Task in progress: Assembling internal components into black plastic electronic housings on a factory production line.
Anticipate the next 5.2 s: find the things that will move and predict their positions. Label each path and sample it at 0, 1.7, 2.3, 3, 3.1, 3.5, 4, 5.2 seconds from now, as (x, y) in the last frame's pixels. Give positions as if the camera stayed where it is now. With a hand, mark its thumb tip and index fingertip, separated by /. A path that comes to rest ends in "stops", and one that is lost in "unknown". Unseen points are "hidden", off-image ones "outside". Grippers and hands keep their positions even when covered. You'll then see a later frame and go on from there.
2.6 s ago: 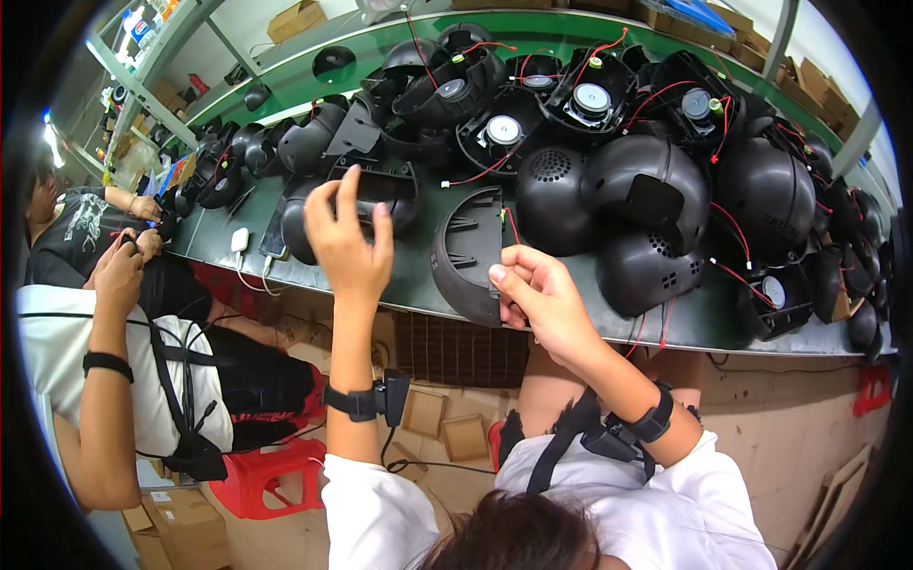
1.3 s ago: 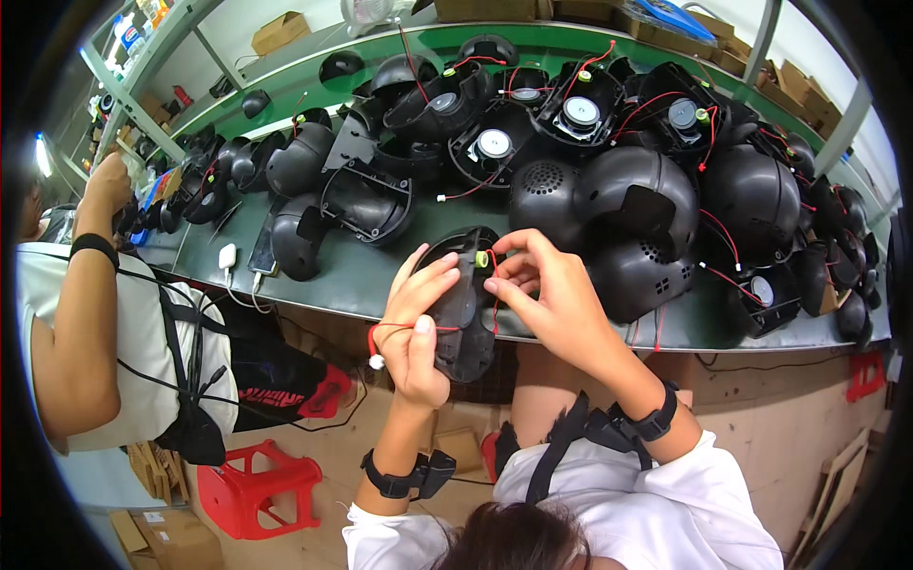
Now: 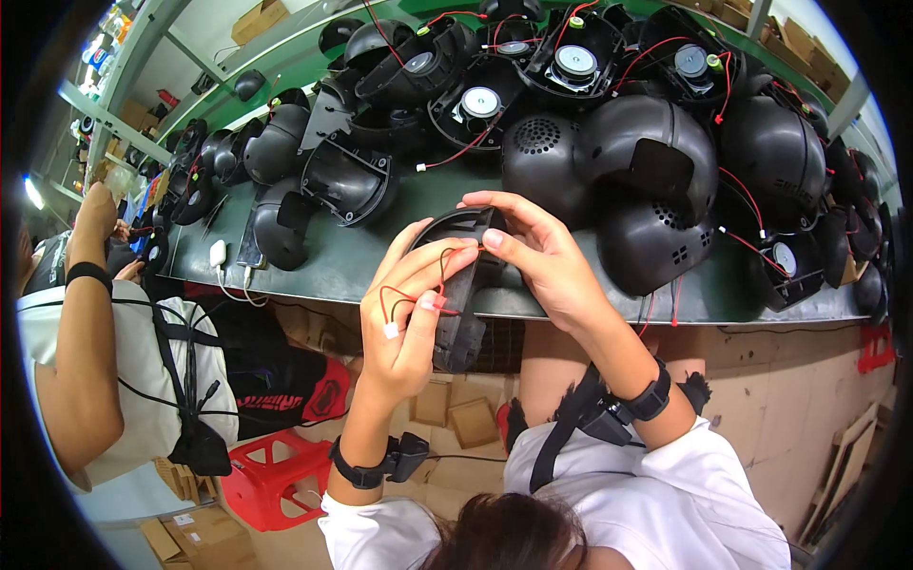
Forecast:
black housing half with speaker and red wires: (454, 285) (380, 287) (359, 262) (335, 259) (301, 269) (304, 270) (358, 292) hidden
black domed cover shell: (646, 154) (459, 282) (381, 313) (376, 292) (369, 295) (406, 346) (237, 498) hidden
left hand: (438, 294)/(471, 249) (403, 280)/(433, 238) (389, 300)/(368, 224) (460, 334)/(399, 206) (464, 326)/(377, 198) (560, 356)/(373, 190) (294, 458)/(296, 237) outside/(403, 28)
right hand: (481, 236)/(465, 201) (460, 256)/(458, 195) (475, 224)/(459, 184) (490, 200)/(444, 187) (491, 193)/(448, 180) (568, 205)/(531, 204) (475, 469)/(492, 201) outside

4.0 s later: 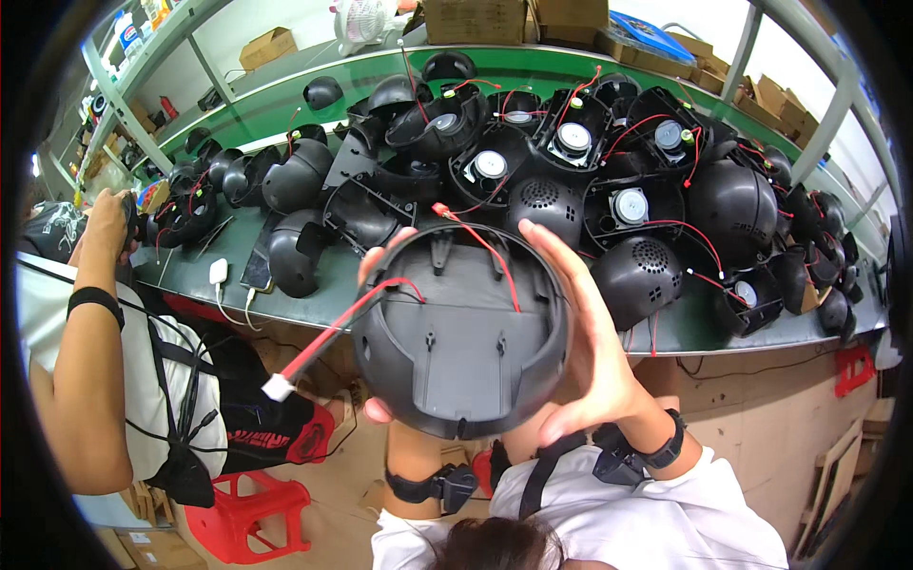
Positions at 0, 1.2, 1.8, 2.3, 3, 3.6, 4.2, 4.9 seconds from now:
black housing half with speaker and red wires: (464, 278) hidden (610, 7) (629, 15) stops
black domed cover shell: (461, 370) outside (612, 26) (633, 23) stops
black domed cover shell: hidden hidden (680, 109) (679, 102) (753, 90) (704, 27) (762, 126) (541, 277)
black domed cover shell: (322, 93) (322, 93) (322, 93) (322, 93) (567, 74) (396, 147) (395, 135) (395, 135)
black housing half with speaker and red wires: (439, 125) (439, 125) (439, 125) (439, 125) (439, 125) (439, 125) (439, 125) (460, 163)
left hand: (367, 428)/(373, 241) (553, 73)/(489, 92) (467, 287)/(440, 284) (522, 4)/outside (555, 91)/(564, 73) (387, 164)/(390, 115) (504, 72)/(489, 45) (463, 205)/(416, 156)
right hand: (522, 443)/(547, 233) (633, 48)/(628, 19) (599, 102)/(609, 72) (698, 130)/(690, 106) (772, 137)/(758, 95) (748, 81)/(693, 50) (784, 141)/(761, 153) (572, 316)/(539, 256)

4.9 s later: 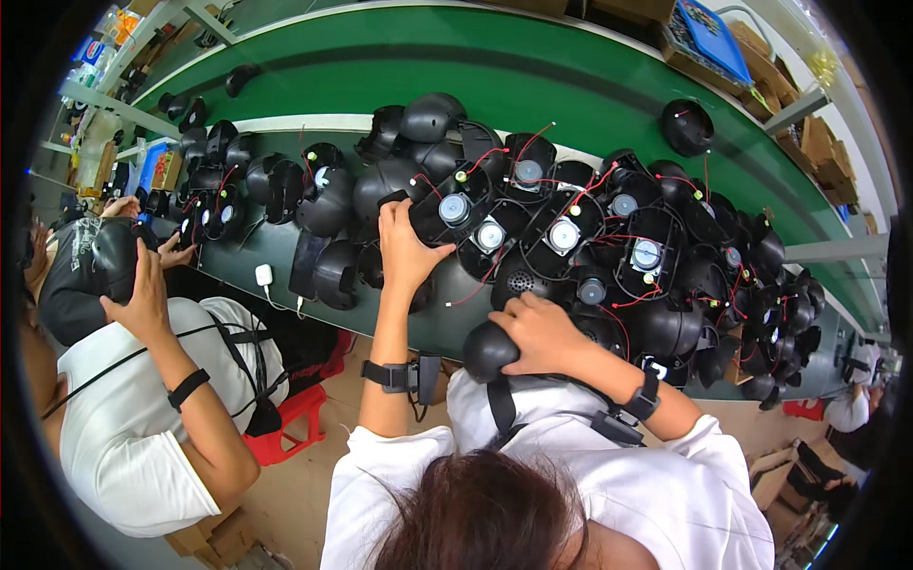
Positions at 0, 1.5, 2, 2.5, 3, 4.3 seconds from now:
black domed cover shell: (492, 351) hidden hidden (583, 237) stops
black housing half with speaker and red wires: (448, 211) (503, 289) (523, 309) (514, 301) (542, 298) (554, 423)
left hand: (448, 249)/(408, 200) (538, 352)/(426, 279) (483, 330)/(484, 284) (514, 319)/(473, 240) (524, 283)/(527, 229) (583, 424)/(594, 348)
right hand: (511, 366)/(498, 318) (606, 217)/(528, 238) (568, 306)/(530, 250) (575, 351)/(567, 330) (585, 336)/(592, 328) (604, 402)/(612, 392)

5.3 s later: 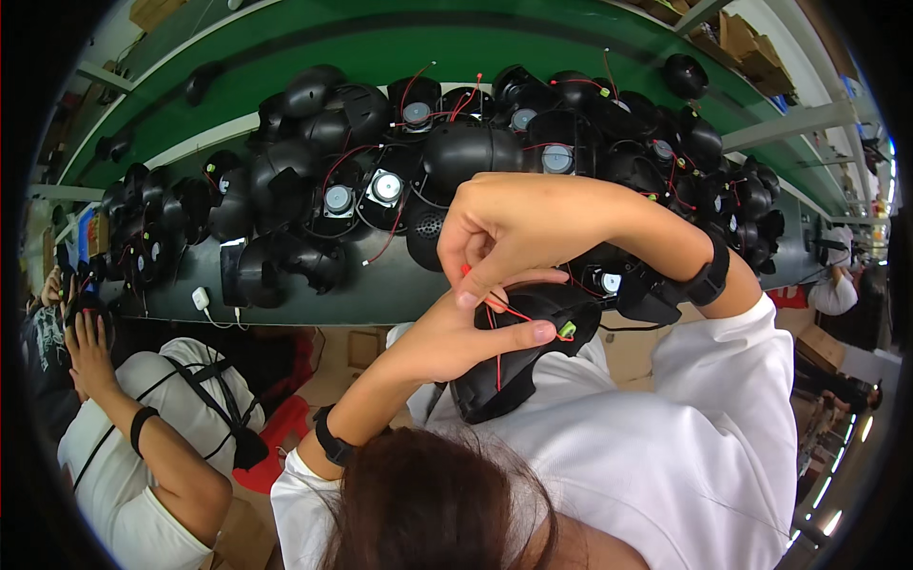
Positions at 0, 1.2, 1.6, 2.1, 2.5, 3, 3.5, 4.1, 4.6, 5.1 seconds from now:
black domed cover shell: (471, 154) (464, 157) (495, 129) (486, 219) (482, 235) (470, 253) (478, 194) (472, 61) (465, 31) (498, 25)
black housing half with speaker and red wires: (514, 356) (464, 325) (396, 272) (420, 244) (415, 260) (404, 279) (411, 215) (431, 63) (449, 28) (478, 20)
left hand: (558, 336)/(558, 277) (448, 294)/(458, 254) (366, 245)/(361, 219) (432, 210)/(394, 170) (431, 232)/(389, 189) (426, 270)/(362, 216) (408, 178)/(378, 157) (370, 72)/(384, 55) (335, 250)/(349, 226) (336, 220)/(335, 211)
right hand: (481, 305)/(480, 299) (482, 208)/(483, 114) (509, 153)/(511, 99) (503, 252)/(482, 181) (503, 274)/(475, 190) (496, 303)/(462, 191) (476, 223)/(497, 116) (460, 106)/(491, 6) (447, 43)/(486, 4) (452, 61)/(435, 34)

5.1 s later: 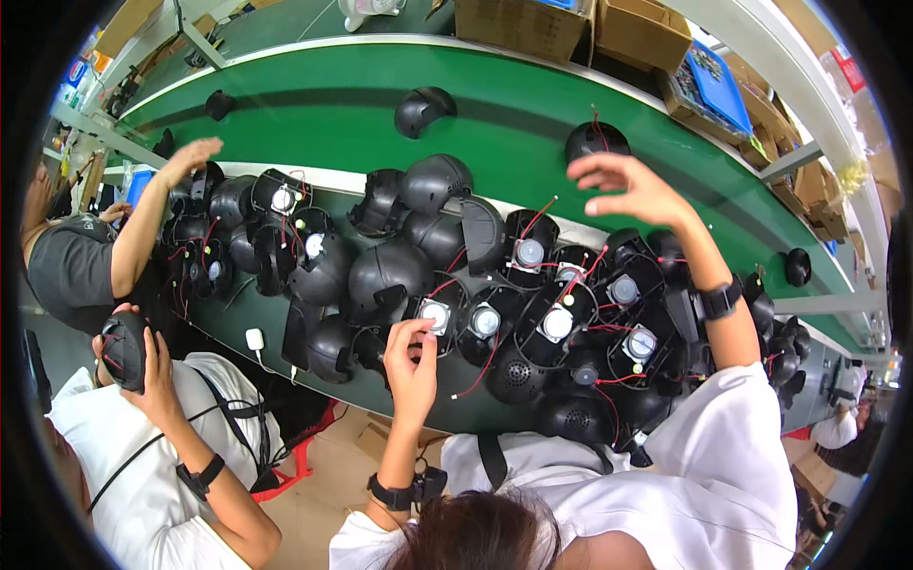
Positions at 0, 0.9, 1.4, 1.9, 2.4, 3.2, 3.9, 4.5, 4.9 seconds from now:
black housing half with speaker and red wires: (555, 323) (561, 369) (545, 398) (560, 411) (566, 453) (567, 463) (564, 518) (565, 490) (577, 480)
left hand: (433, 334)/(433, 324) (508, 341)/(531, 319) (538, 380)/(553, 335) (567, 400)/(579, 341) (597, 482)/(600, 370) (583, 479)/(595, 379) (598, 510)/(610, 457) (588, 475)/(605, 420) (592, 465)/(601, 409)
right hand: (587, 214)/(574, 171) (591, 348)/(557, 335) (627, 399)/(626, 392) (615, 457)/(611, 446) (592, 464)/(598, 450) (636, 477)/(648, 464) (592, 501)/(588, 492) (640, 473)/(665, 394) (610, 471)/(608, 412)

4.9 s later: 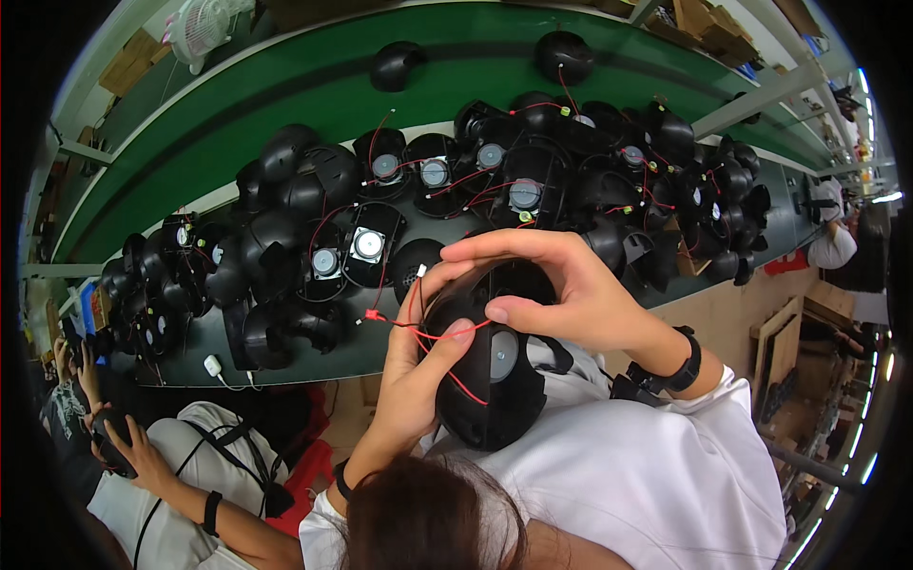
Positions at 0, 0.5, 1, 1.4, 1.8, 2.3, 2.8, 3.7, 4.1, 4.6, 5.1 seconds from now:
black housing half with speaker and red wires: (489, 356) (489, 360) (478, 307) (400, 261) (344, 250) (339, 221) (392, 280) (424, 292) (426, 295) (419, 312) (423, 355)
black domed cover shell: (397, 64) (397, 64) (397, 64) (437, 62) (459, 68) (385, 178) (447, 240) (474, 262) (489, 266) (486, 289) (486, 336)
left hand: (475, 326)/(467, 264) (475, 335)/(455, 267) (457, 275)/(458, 224) (369, 245)/(364, 218) (315, 237)/(307, 219) (338, 190)/(311, 160) (396, 269)/(357, 216) (434, 278)/(409, 229) (453, 326)/(413, 262) (472, 364)/(421, 323) (452, 413)/(415, 389)
right hand: (490, 322)/(448, 253) (489, 328)/(458, 278) (482, 208)/(449, 156) (445, 46)/(457, 24) (493, 68)/(470, 50) (417, 205)/(393, 129) (505, 277)/(462, 148) (525, 313)/(468, 177) (558, 331)/(482, 191) (558, 378)/(483, 224) (546, 431)/(492, 295)

